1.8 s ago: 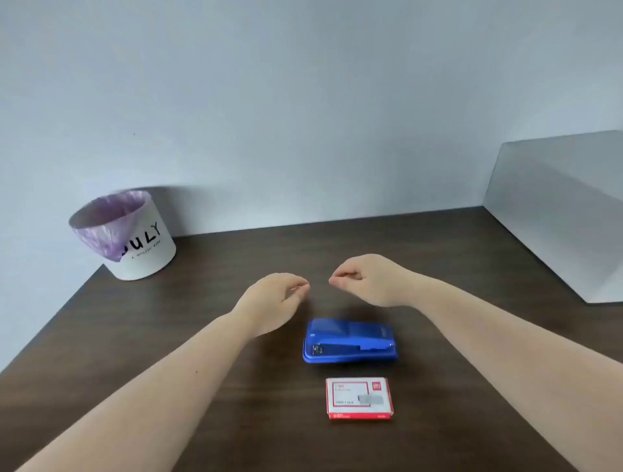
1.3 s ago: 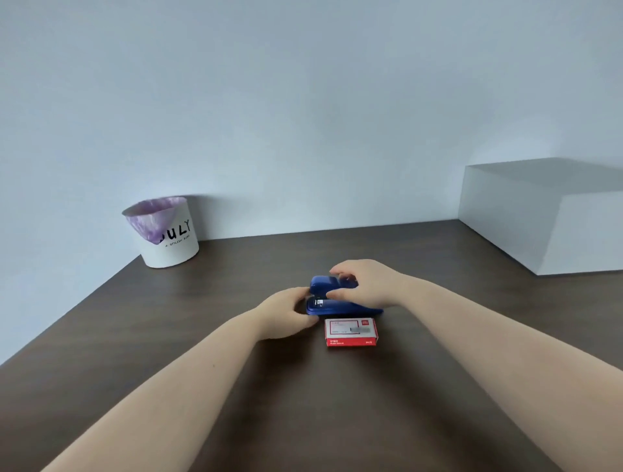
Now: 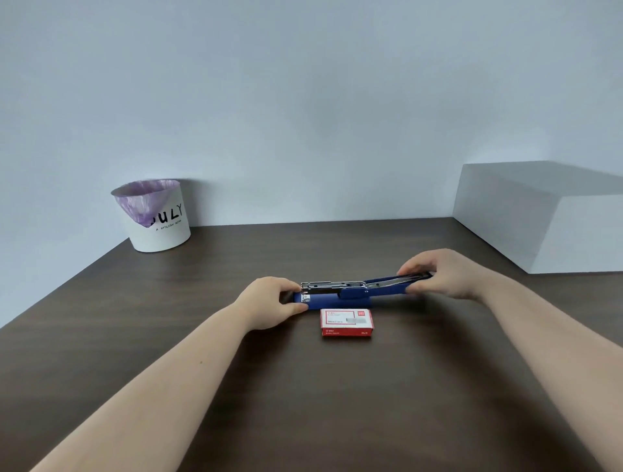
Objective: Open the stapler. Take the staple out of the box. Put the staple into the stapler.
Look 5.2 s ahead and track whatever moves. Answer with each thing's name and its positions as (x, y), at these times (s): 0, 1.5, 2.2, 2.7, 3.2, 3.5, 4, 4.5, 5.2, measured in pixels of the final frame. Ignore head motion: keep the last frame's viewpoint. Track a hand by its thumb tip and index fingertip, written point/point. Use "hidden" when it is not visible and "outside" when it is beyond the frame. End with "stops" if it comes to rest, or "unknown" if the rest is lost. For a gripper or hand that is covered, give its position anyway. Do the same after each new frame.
small silver strip of staples: hidden hidden hidden (377, 323) (372, 325) (376, 296) (374, 294) (363, 301) (352, 279)
left hand: (305, 302)/(301, 286) (347, 332)/(336, 310) (331, 325)/(320, 302) (330, 330)/(323, 306) (330, 331)/(325, 309) (327, 327)/(319, 305) (331, 332)/(319, 310) (334, 334)/(323, 311) (290, 267)/(293, 267)
right hand: (408, 293)/(398, 281) (374, 336)/(365, 307) (385, 331)/(384, 313) (387, 315)/(380, 307) (379, 323)/(373, 325) (382, 301)/(382, 299) (384, 303)/(378, 301) (373, 307)/(367, 306) (361, 274)/(354, 274)

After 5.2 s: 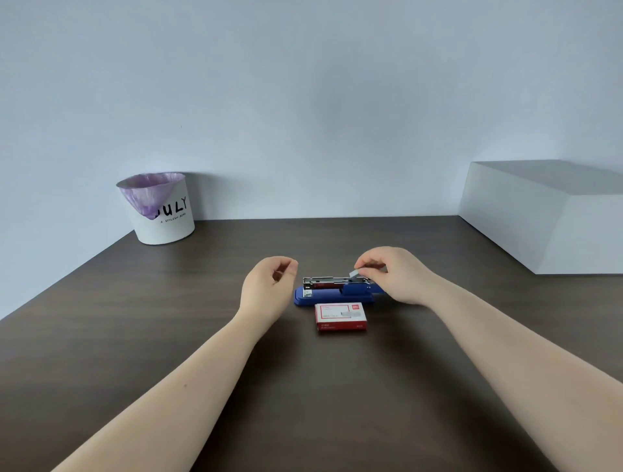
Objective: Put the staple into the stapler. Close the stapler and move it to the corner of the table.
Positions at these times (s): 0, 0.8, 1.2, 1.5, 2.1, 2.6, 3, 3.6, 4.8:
blue stapler: (349, 291) (346, 290) (347, 290) (345, 290) (341, 291) (350, 290) (345, 287) (328, 286) (451, 224)
small silver strip of staples: (353, 274) (346, 280) (346, 279) (340, 279) hidden hidden hidden hidden hidden
left hand: (291, 261)/(294, 261) (297, 272)/(302, 275) (293, 279)/(303, 279) (294, 280)/(303, 279) (292, 280)/(302, 279) (289, 284)/(301, 281) (283, 283)/(298, 281) (284, 282)/(294, 277) (412, 236)/(410, 241)
right hand: (362, 269)/(355, 269) (354, 276)/(345, 275) (358, 272)/(362, 279) (349, 275)/(348, 284) (329, 275)/(329, 284) (395, 300)/(390, 286) (389, 273)/(381, 242) (325, 283)/(321, 265) (464, 227)/(467, 235)

